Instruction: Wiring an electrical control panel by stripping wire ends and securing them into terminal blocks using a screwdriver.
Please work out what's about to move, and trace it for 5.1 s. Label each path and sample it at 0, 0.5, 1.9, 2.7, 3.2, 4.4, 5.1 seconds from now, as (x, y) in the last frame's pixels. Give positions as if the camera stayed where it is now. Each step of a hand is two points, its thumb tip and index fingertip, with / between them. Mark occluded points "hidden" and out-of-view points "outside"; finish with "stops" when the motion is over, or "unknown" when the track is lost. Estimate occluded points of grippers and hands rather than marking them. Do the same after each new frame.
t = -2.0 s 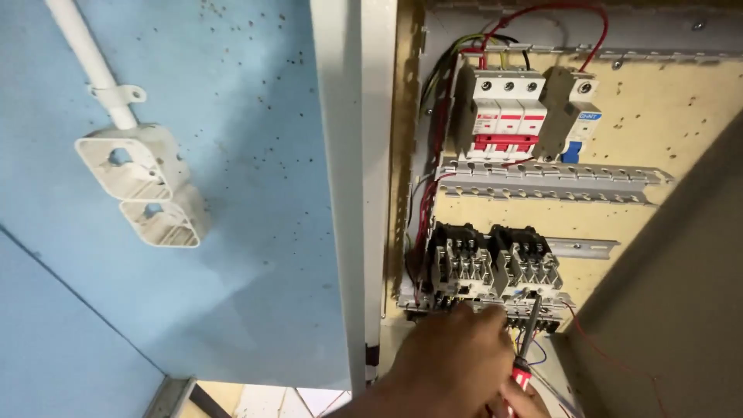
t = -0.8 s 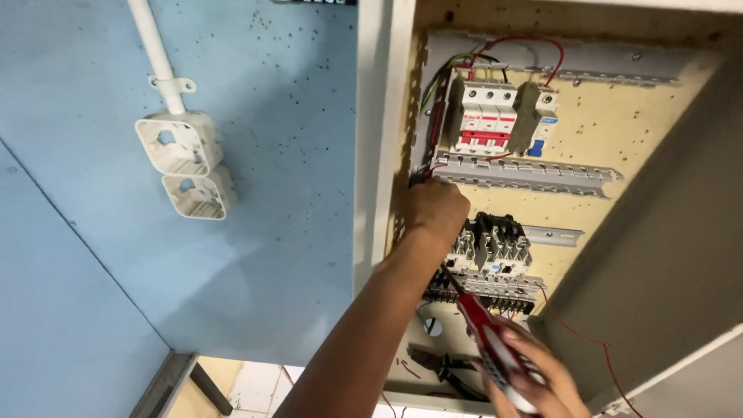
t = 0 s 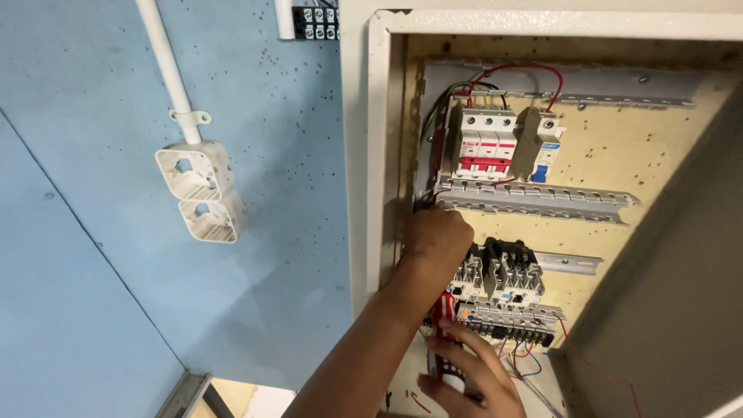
red and white screwdriver: (445, 313) (441, 319) (444, 319) (448, 322) (446, 326) (448, 331) (446, 333)
right hand: (424, 383)/(429, 347) (413, 383)/(415, 372) (416, 385)/(449, 362) (419, 385)/(420, 370) (417, 394)/(449, 369) (430, 382)/(432, 400) (412, 399)/(423, 411)

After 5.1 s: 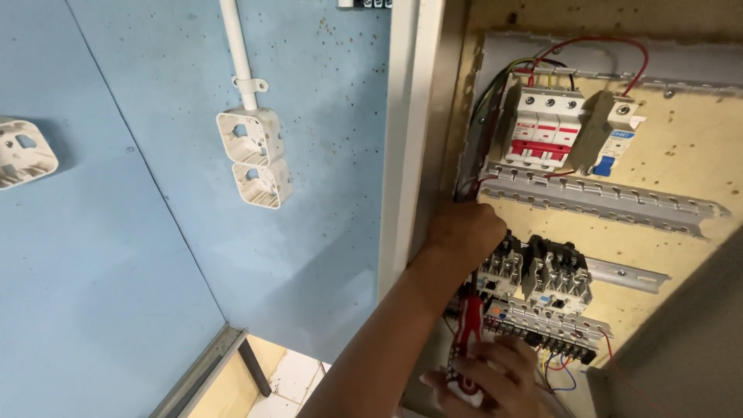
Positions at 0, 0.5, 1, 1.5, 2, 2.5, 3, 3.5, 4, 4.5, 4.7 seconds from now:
red and white screwdriver: (470, 318) (470, 316) (467, 312) (465, 318) (451, 325) (472, 307) (471, 305) (475, 310) (473, 314) (472, 310) (463, 312)
left hand: (459, 239)/(468, 251) (460, 244)/(471, 253) (459, 247)/(467, 255) (465, 248)/(471, 260) (468, 259)/(470, 263) (482, 237)/(489, 249) (477, 239)/(484, 247) (478, 236)/(486, 242) (478, 239)/(488, 247) stops
right hand: (427, 377)/(436, 389) (438, 372)/(440, 391) (434, 402)/(432, 384) (425, 386)/(466, 363) (416, 373)/(451, 328) (456, 356)/(463, 333) (468, 367)/(481, 321) (457, 367)/(483, 327) (452, 370)/(488, 323) (437, 346)/(487, 316) (457, 357)/(463, 319)

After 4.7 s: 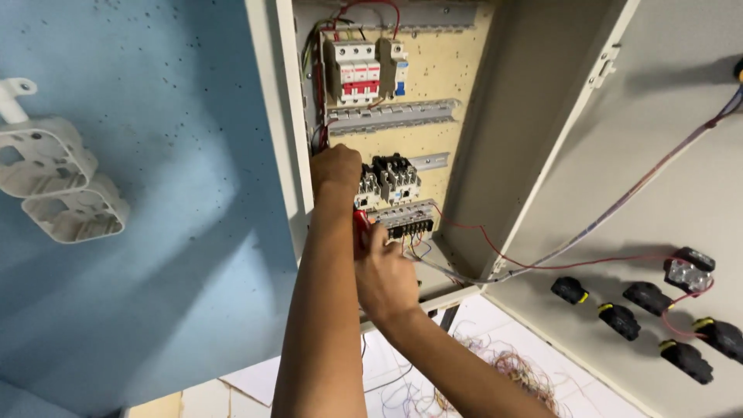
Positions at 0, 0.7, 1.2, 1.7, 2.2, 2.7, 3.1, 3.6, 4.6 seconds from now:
right hand: (371, 257)/(363, 230) (363, 262)/(355, 223) (363, 262)/(358, 223) (376, 260)/(374, 228) (352, 257)/(379, 229) (344, 240)/(355, 232) (372, 252)/(367, 227) (374, 266)/(368, 235) (360, 235)/(379, 224)

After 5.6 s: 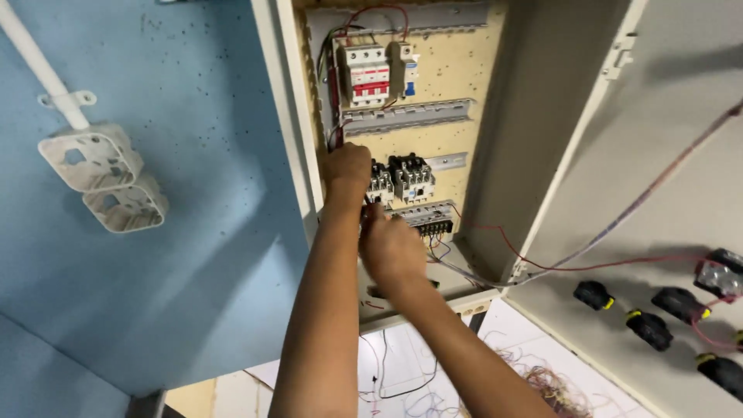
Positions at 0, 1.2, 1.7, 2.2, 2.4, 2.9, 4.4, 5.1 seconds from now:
thin red wire: hidden hidden (364, 203) (360, 199) (361, 193) (361, 178) (366, 186) (365, 193)
left hand: (354, 166)/(362, 173) (357, 176)/(363, 176) (383, 300)/(374, 291) (368, 256)/(380, 245) (366, 217)/(383, 206) (363, 207)/(380, 207) (372, 202)/(389, 206) (363, 222)/(384, 217)
right hand: (383, 229)/(381, 211) (365, 226)/(368, 220) (380, 226)/(379, 217) (389, 218)/(403, 198) (390, 207)/(383, 197) (387, 251)/(367, 211) (387, 259)/(374, 217) (360, 234)/(377, 227)

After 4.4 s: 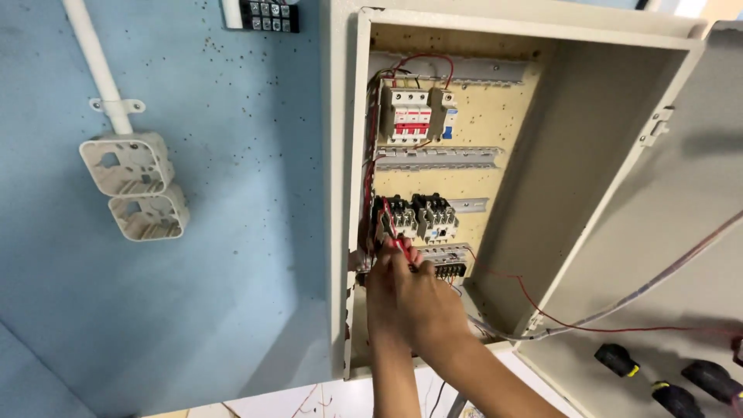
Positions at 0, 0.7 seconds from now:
left hand: (394, 240)/(411, 246) (383, 259)/(403, 256)
right hand: (407, 301)/(396, 256) (385, 272)/(400, 266)

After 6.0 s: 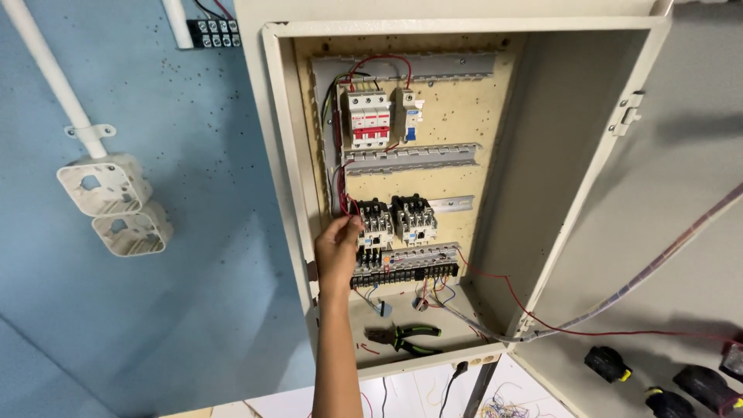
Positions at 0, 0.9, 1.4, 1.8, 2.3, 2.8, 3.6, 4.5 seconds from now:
red and white screwdriver: hidden (388, 242) (403, 233) (413, 241) (415, 244) (410, 250) (410, 257) (398, 264)
thin red wire: (351, 211) (352, 215) (355, 213) (361, 215) (369, 222) (368, 223) (363, 224) (362, 223)
left hand: (359, 219)/(360, 222) (365, 229)/(371, 227) (362, 215)/(370, 215) (370, 224)/(378, 223) (381, 230)/(389, 234) (380, 230)/(389, 232) (374, 234)/(379, 239) (371, 238)/(375, 239)
right hand: (439, 395)/(448, 391) (380, 248)/(381, 239) (375, 230)/(373, 233) (388, 236)/(382, 247) (388, 247)/(385, 262) (383, 252)/(378, 249) (382, 256)/(380, 256) (379, 265)/(379, 263)

